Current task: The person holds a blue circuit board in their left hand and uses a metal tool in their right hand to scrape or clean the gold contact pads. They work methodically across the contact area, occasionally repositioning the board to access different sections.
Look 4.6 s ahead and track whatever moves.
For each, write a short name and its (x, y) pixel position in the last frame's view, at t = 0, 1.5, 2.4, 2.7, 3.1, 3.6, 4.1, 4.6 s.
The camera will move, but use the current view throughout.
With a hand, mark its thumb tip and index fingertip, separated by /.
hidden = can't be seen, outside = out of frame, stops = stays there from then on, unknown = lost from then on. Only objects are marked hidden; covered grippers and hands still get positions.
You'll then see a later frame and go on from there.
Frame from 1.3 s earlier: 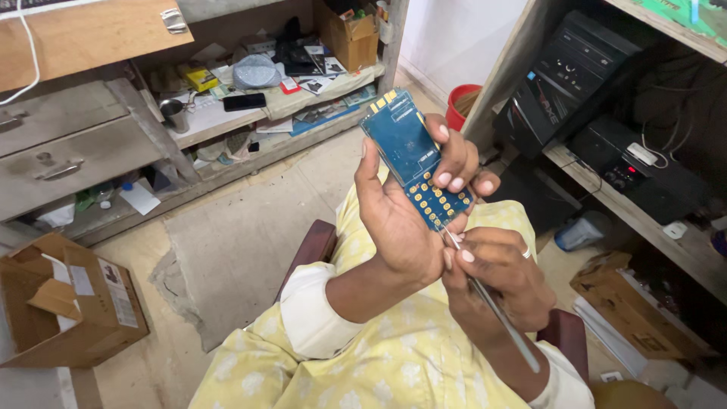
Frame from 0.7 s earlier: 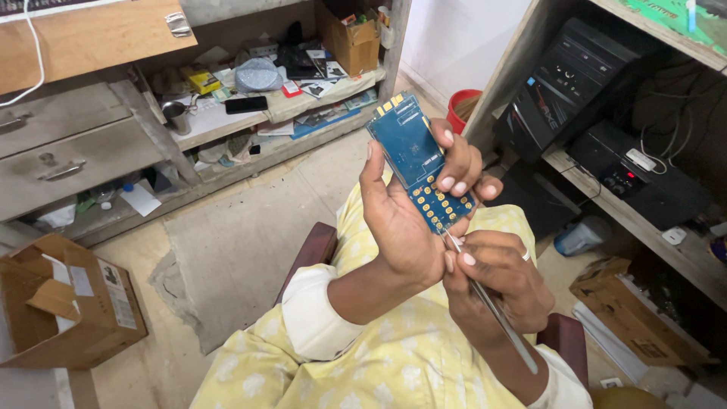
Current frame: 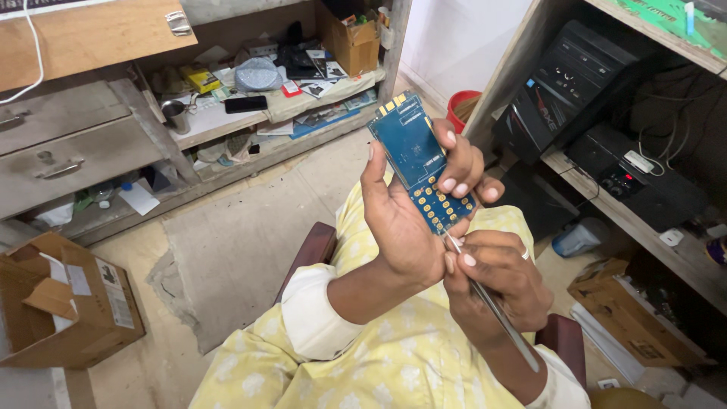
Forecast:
metal tweezers: (490, 301) (493, 311) (510, 307) (499, 305) (500, 302) (504, 296) stops
left hand: (370, 141)/(442, 157) (386, 140)/(456, 147) (378, 137)/(450, 156) (377, 138)/(451, 162) (373, 143)/(446, 153) (370, 149)/(441, 159) (368, 151)/(440, 161) (364, 152)/(436, 164)
right hand: (445, 250)/(467, 259) (456, 273)/(474, 264) (471, 256)/(486, 255) (463, 254)/(477, 256) (461, 250)/(479, 254) (463, 251)/(481, 248) (462, 247)/(482, 246) (457, 246)/(479, 248)

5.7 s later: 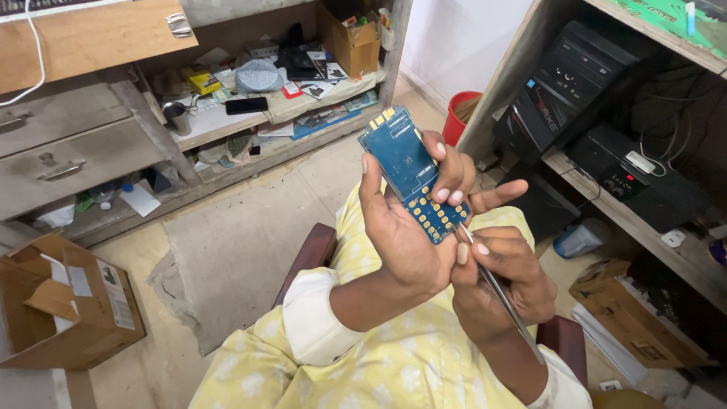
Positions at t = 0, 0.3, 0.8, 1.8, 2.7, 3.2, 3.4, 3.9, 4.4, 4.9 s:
blue circuit board: (415, 175) (416, 176) (419, 174) (417, 174) (421, 172) (426, 170) (431, 175) (423, 169) (432, 159) (442, 165)
metal tweezers: (500, 293) (501, 295) (505, 295) (503, 295) (503, 293) (510, 309) (534, 319) (614, 311) (707, 318) (677, 316)
left hand: (365, 154)/(435, 164) (366, 157)/(435, 165) (369, 153)/(442, 162) (367, 152)/(442, 163) (371, 151)/(445, 159) (375, 148)/(446, 158) (383, 149)/(452, 159) (374, 144)/(444, 150) (385, 130)/(452, 140) (395, 135)/(466, 141)
right hand: (462, 243)/(479, 248) (461, 246)/(480, 251) (465, 244)/(482, 248) (464, 247)/(483, 249) (464, 242)/(483, 250) (471, 263)/(490, 256) (500, 268)/(523, 255) (575, 333)/(525, 302) (684, 358)/(621, 377) (607, 303)/(553, 296)

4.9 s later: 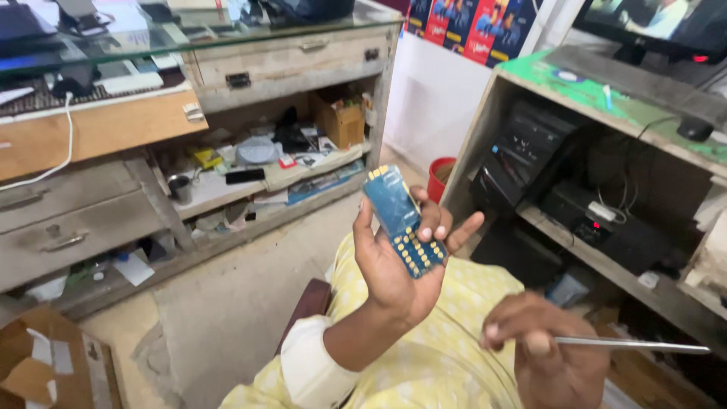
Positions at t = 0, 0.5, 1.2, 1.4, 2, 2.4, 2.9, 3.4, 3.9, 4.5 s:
blue circuit board: (403, 222) (405, 221) (398, 228) (382, 234) (381, 235) (375, 236) (372, 238) (370, 242) stops
metal tweezers: (602, 343) (562, 335) (509, 349) (476, 344) (470, 347) (468, 350) (463, 346) stops
left hand: (365, 199)/(421, 202) (370, 201)/(422, 208) (362, 205)/(413, 222) (344, 211)/(399, 236) (339, 215)/(399, 242) (333, 224)/(400, 244) (330, 231)/(399, 247) (325, 241)/(396, 246) stops
right hand: (546, 335)/(507, 333) (515, 310)/(509, 296) (471, 318)/(484, 311) (439, 317)/(452, 309) (436, 304)/(448, 306) (435, 309)/(448, 311) stops

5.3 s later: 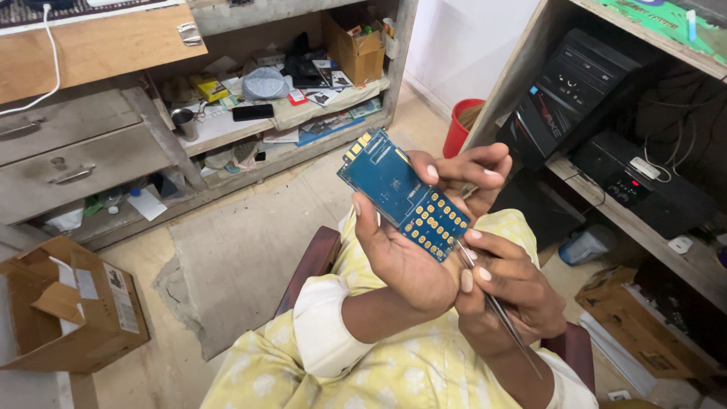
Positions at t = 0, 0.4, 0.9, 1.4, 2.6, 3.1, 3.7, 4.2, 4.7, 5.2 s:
left hand: (351, 194)/(435, 198) (352, 191)/(432, 196) (354, 188)/(434, 192) stops

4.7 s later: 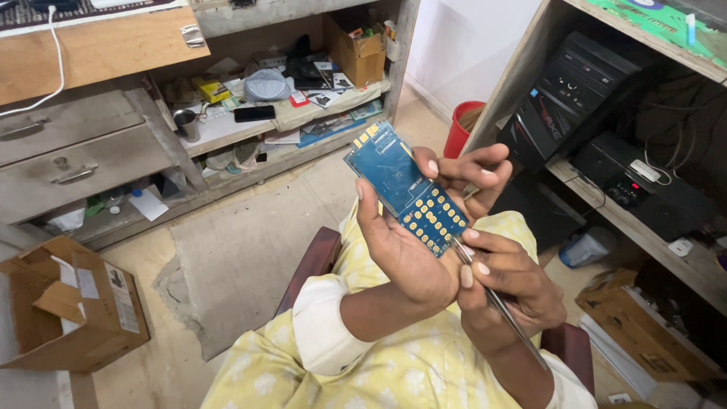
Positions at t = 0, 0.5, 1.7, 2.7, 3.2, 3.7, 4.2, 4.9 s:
blue circuit board: (407, 189) (406, 191) (408, 193) (406, 192) (405, 190) (409, 188) (418, 182) (420, 180)
metal tweezers: (499, 302) (498, 301) (499, 309) (496, 306) (498, 303) (499, 306) (512, 329) (509, 317)
left hand: (357, 178)/(433, 184) (357, 184)/(435, 187) (358, 186)/(435, 196) (357, 185)/(432, 193) (358, 185)/(433, 193) (361, 178)/(436, 194) (373, 173)/(445, 191) (368, 165)/(444, 193)
right hand: (466, 262)/(482, 268) (467, 260)/(484, 268) (467, 268)/(484, 273) (465, 262)/(481, 268) (466, 264)/(484, 270) (470, 266)/(488, 266) (486, 295)/(500, 287) (469, 272)/(486, 272)

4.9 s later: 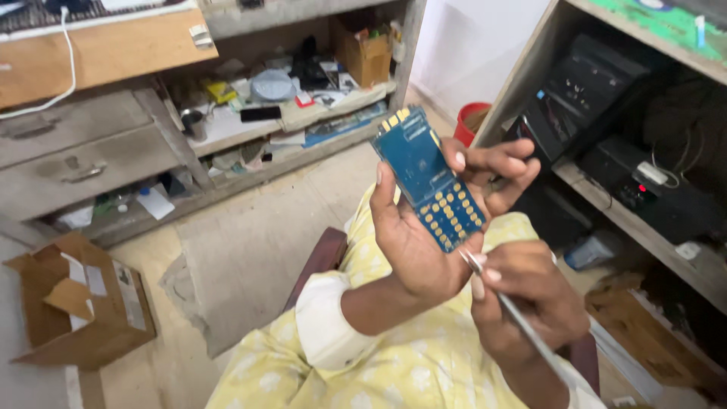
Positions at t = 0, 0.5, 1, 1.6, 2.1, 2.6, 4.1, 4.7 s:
metal tweezers: (517, 317) (511, 305) (512, 306) (520, 309) (507, 313) stops
right hand: (477, 271)/(494, 272) (472, 264)/(486, 264) (473, 260)/(488, 261) (479, 263)/(499, 263) (468, 269)/(486, 271) (467, 262)/(479, 265) stops

